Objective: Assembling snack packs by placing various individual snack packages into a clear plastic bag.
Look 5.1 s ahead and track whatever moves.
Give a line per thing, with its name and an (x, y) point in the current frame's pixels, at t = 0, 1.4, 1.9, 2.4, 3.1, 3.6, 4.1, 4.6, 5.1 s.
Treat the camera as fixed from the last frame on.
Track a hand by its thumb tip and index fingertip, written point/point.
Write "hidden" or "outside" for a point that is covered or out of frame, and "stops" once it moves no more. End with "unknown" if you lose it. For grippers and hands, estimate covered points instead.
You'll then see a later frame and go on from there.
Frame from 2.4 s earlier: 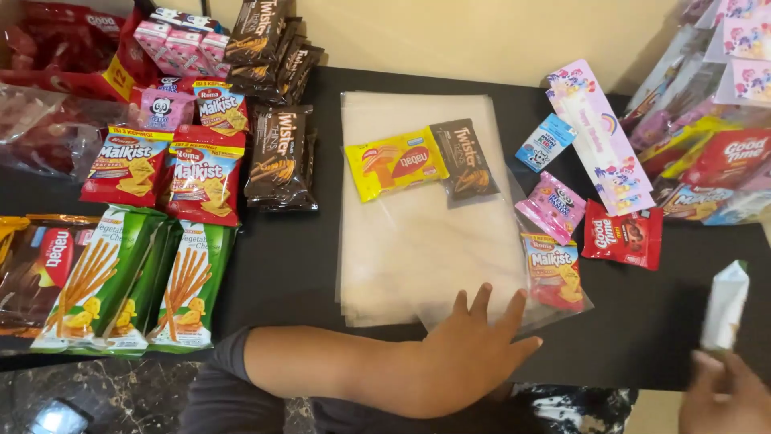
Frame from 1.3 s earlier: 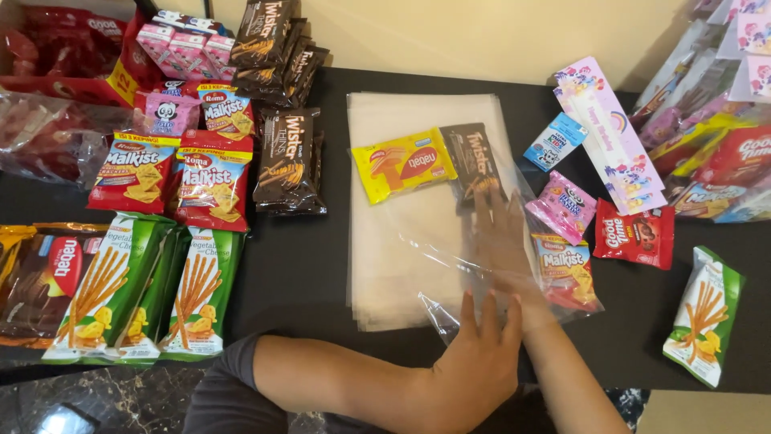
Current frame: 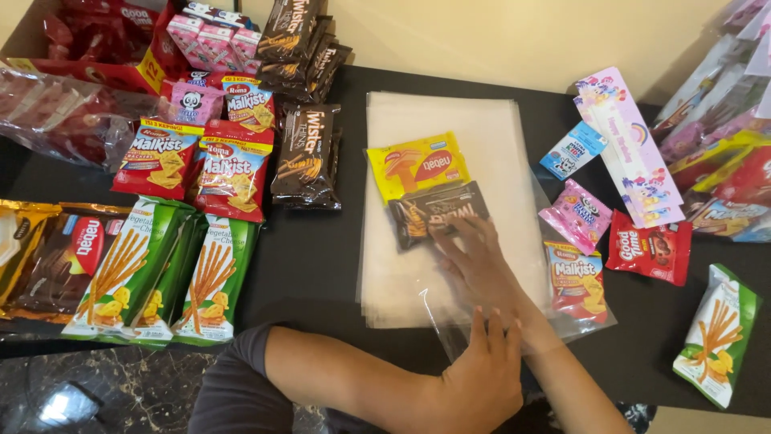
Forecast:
green vegetable stick snack pack: (717, 335) (746, 336) (720, 339) (757, 364) (736, 348) (729, 426) (550, 309) (512, 238) (502, 205)
left hand: (514, 371)/(522, 332) (521, 361)/(540, 340) (512, 366)/(528, 347) (503, 363)/(519, 351) (502, 361)/(518, 349) (517, 358)/(530, 345) (534, 356)/(542, 341) (531, 354)/(541, 328) (521, 358)/(535, 331)
right hand: (440, 260)/(433, 232) (706, 367)/(722, 361) (723, 391)/(757, 354) (720, 356)/(740, 336) (672, 366)/(710, 341) outside/(730, 412) (546, 370)/(557, 328) (494, 271)/(512, 244) (497, 246)/(500, 213)

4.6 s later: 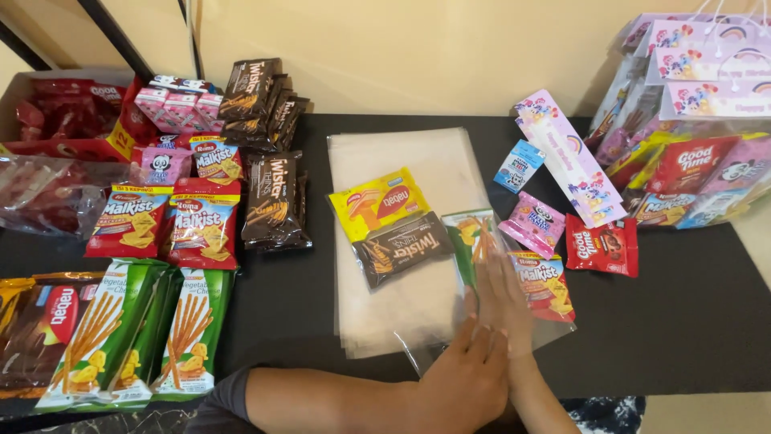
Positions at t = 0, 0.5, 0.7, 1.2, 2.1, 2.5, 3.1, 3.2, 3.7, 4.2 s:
green vegetable stick snack pack: (475, 256) (463, 226) (461, 218) (464, 218) (455, 204) stops
left hand: (503, 364)/(510, 337) (496, 370)/(506, 341) (495, 367)/(505, 336) (500, 370)/(508, 335) (496, 382)/(503, 352) (502, 388)/(508, 354) (500, 388)/(507, 354) (501, 388)/(508, 355) (503, 387)/(510, 350) (505, 392)/(513, 361)
right hand: (467, 289)/(478, 261) (466, 265)/(464, 233) (467, 256)/(463, 224) (462, 290)/(476, 254) (432, 268)/(424, 240) (433, 280)/(423, 250) (404, 285)/(399, 253) (404, 285)/(400, 253) (408, 291)/(407, 250) (517, 413)/(496, 396)

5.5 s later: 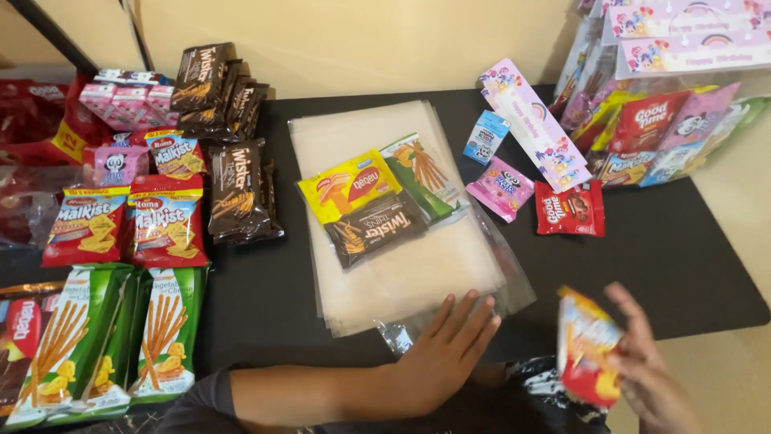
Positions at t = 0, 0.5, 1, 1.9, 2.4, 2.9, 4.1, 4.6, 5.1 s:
red Malkist cracker pack: (590, 350) (516, 346) (504, 347) (505, 358) (512, 378) (465, 291) (425, 192) (409, 165) (405, 157)
right hand: (604, 363)/(604, 298) (544, 340)/(546, 340) (529, 344)/(517, 321) (525, 354)/(508, 342) (533, 362)/(519, 363) (484, 323)/(483, 299) (416, 243)/(422, 208) (403, 202)/(405, 175) (395, 195)/(401, 166)

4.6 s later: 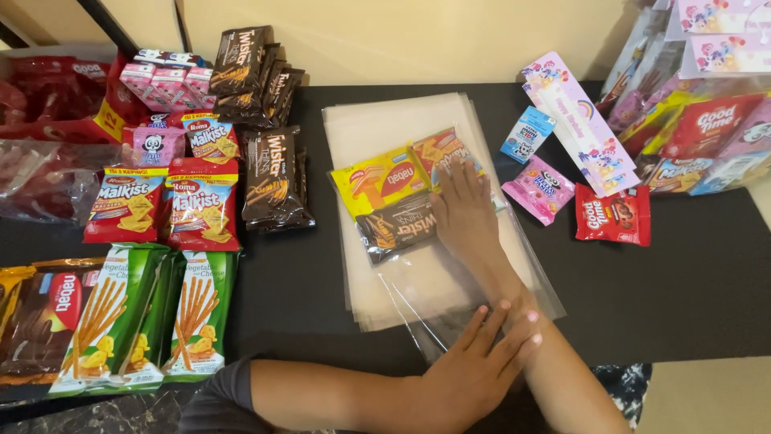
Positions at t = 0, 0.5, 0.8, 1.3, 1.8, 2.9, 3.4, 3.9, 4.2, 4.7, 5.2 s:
small blue milk carton: (526, 134) (526, 134) (526, 134) (526, 134) (526, 134) (518, 143) (599, 298) (508, 328) (464, 252) (432, 203) (414, 183)
left hand: (512, 362)/(536, 338) (510, 358)/(534, 334) (513, 358)/(538, 334) (511, 361)/(537, 336) (513, 361)/(538, 337) (506, 350)/(507, 340) (482, 350)/(517, 320) (507, 362)/(530, 332) (507, 364)/(531, 336) (510, 365)/(535, 342) (511, 366)/(534, 343)
right hand: (437, 197)/(440, 169) (429, 189)/(437, 159) (442, 228)/(449, 192) (435, 257)/(429, 221) (488, 324)/(486, 287) (538, 165)/(511, 134) (613, 332)/(623, 280) (510, 364)/(531, 324) (486, 297)/(498, 273) (425, 233)/(457, 200) (410, 214)/(439, 182)

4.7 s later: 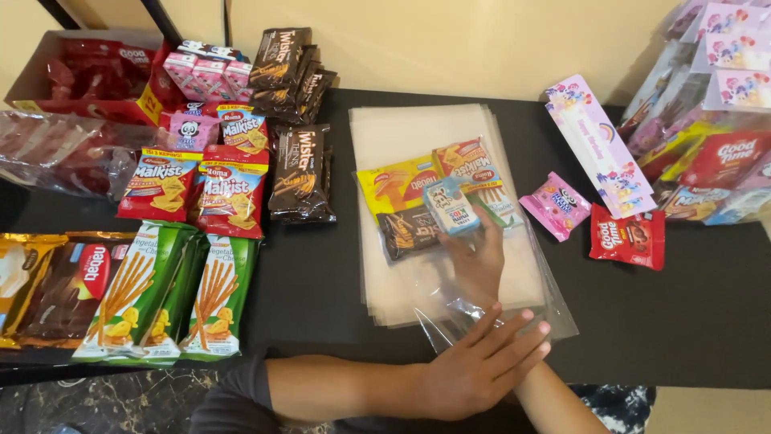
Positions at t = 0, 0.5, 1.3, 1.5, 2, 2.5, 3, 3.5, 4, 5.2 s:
small blue milk carton: (451, 207) (434, 186) (433, 172) (432, 170) (435, 174) (434, 179) (436, 176) stops
right hand: (442, 235)/(475, 206) (428, 216)/(459, 187) (423, 201)/(457, 183) (420, 198)/(457, 181) (423, 220)/(461, 179) (432, 242)/(444, 206) (424, 231)/(426, 202) (415, 222)/(423, 193) (436, 224)/(430, 207) (435, 201)/(449, 179)

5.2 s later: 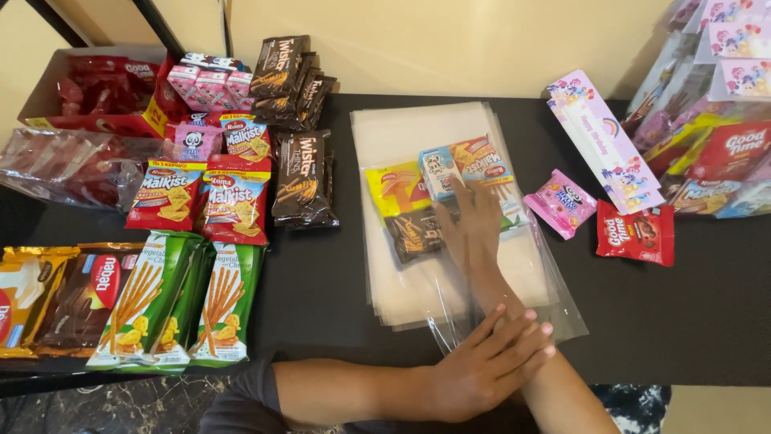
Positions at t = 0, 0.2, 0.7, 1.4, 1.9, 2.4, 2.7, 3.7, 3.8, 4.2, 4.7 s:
clear plastic bag: (471, 248) (473, 248) (474, 247) (476, 245) (477, 244) (478, 242) (479, 242) (486, 256) stops
pink Hello Panda pack: (560, 204) (560, 204) (560, 204) (560, 204) (560, 204) (553, 200) (579, 197) (688, 261) (677, 264) (669, 265) (664, 268)
left hand: (526, 369)/(550, 348) (524, 368)/(550, 348) (524, 368)/(549, 347) (523, 372)/(550, 347) (525, 369)/(547, 348) (530, 389)/(548, 350) (529, 372)/(550, 347) (631, 276)/(624, 266) (625, 277)/(619, 267) (616, 267)/(615, 263) (602, 256)/(610, 249)
right hand: (438, 203)/(451, 180) (439, 201)/(453, 178) (442, 261)/(442, 224) (455, 273)/(454, 239) (632, 339)/(619, 352) (542, 219)/(561, 161) (561, 216)/(601, 154) (692, 264)/(656, 244) (690, 261)/(645, 247) (674, 260)/(638, 249) (694, 269)/(644, 249)

